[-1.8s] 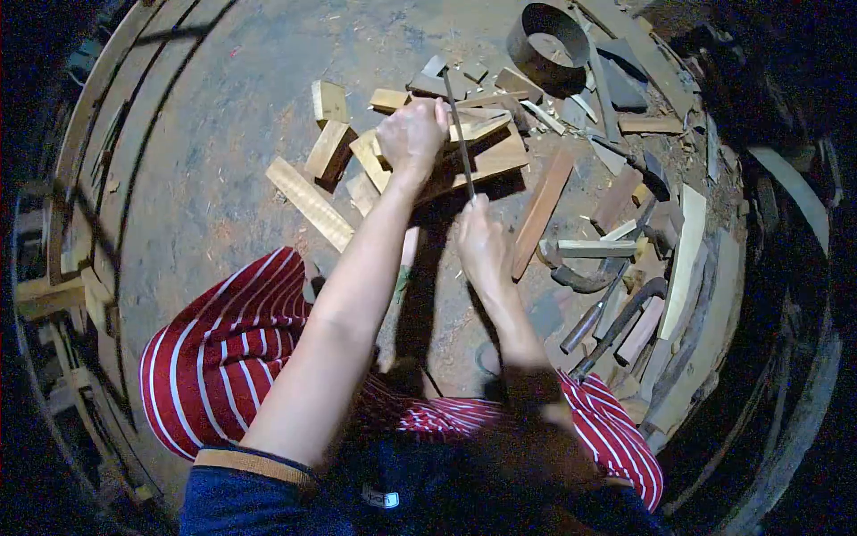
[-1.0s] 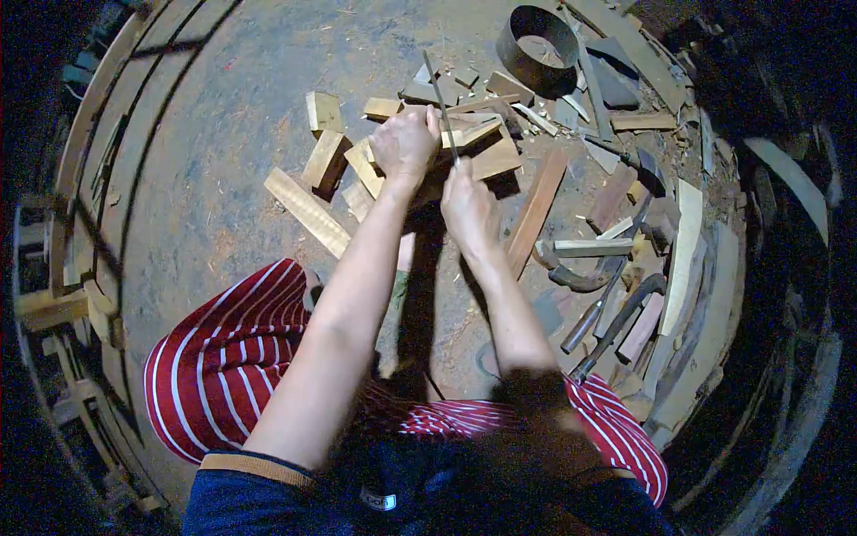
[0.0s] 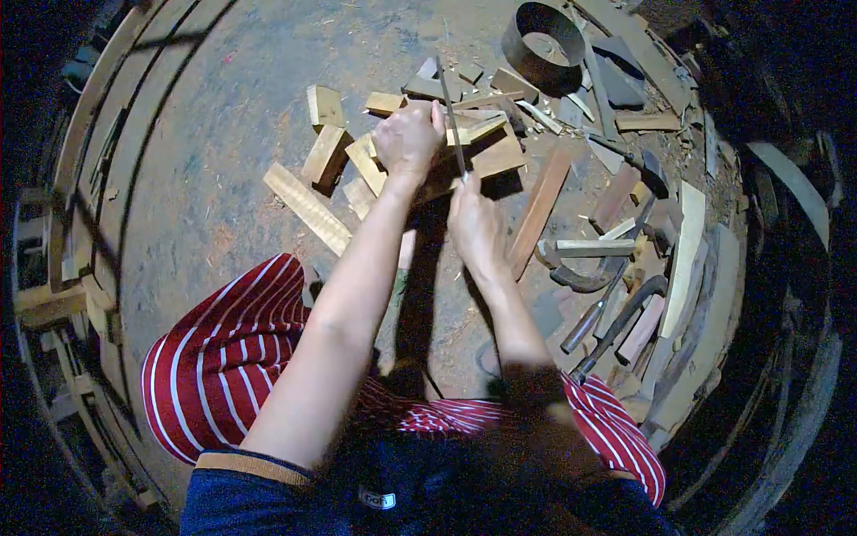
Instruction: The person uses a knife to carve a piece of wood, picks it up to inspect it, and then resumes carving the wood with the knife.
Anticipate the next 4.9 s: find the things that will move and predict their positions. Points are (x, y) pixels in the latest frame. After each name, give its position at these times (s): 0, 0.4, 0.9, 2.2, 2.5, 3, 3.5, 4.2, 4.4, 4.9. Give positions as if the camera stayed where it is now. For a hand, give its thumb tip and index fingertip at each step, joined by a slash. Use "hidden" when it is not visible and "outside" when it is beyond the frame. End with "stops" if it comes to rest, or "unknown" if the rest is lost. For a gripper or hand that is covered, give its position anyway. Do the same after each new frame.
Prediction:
long thin metal blade tool with pale handle: (454, 129) (449, 110) (453, 124) (450, 104) (457, 133) (454, 124) (448, 106) (460, 139) (453, 117) (451, 104)
right hand: (459, 185)/(467, 187) (457, 168)/(467, 170) (461, 182)/(470, 181) (457, 156)/(467, 158) (465, 190)/(475, 193) (464, 180)/(473, 182) (462, 164)/(471, 166) (467, 200)/(475, 199) (463, 171)/(473, 170) (459, 157)/(468, 157)

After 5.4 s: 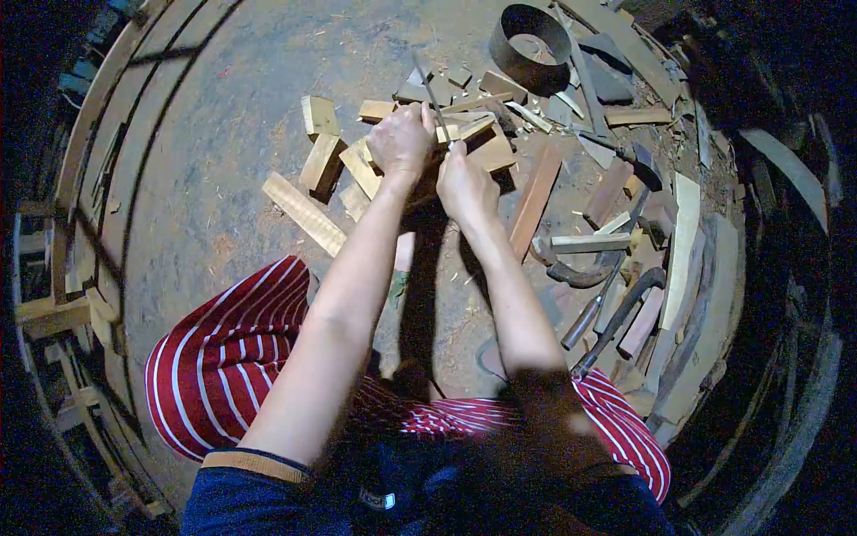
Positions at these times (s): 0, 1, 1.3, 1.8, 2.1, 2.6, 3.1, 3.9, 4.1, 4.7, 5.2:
long thin metal blade tool with pale handle: (437, 107) (444, 120) (448, 130) (442, 115) (453, 148) (451, 141) (449, 130) (453, 146) (443, 112) (452, 141) (455, 152)
right hand: (449, 155)/(459, 157) (454, 177)/(463, 177) (462, 190)/(469, 189) (454, 162)/(462, 163) (462, 204)/(471, 207) (462, 199)/(469, 200) (459, 179)/(466, 184) (461, 207)/(468, 205) (453, 160)/(462, 162) (461, 203)/(469, 201) (462, 212)/(471, 214)

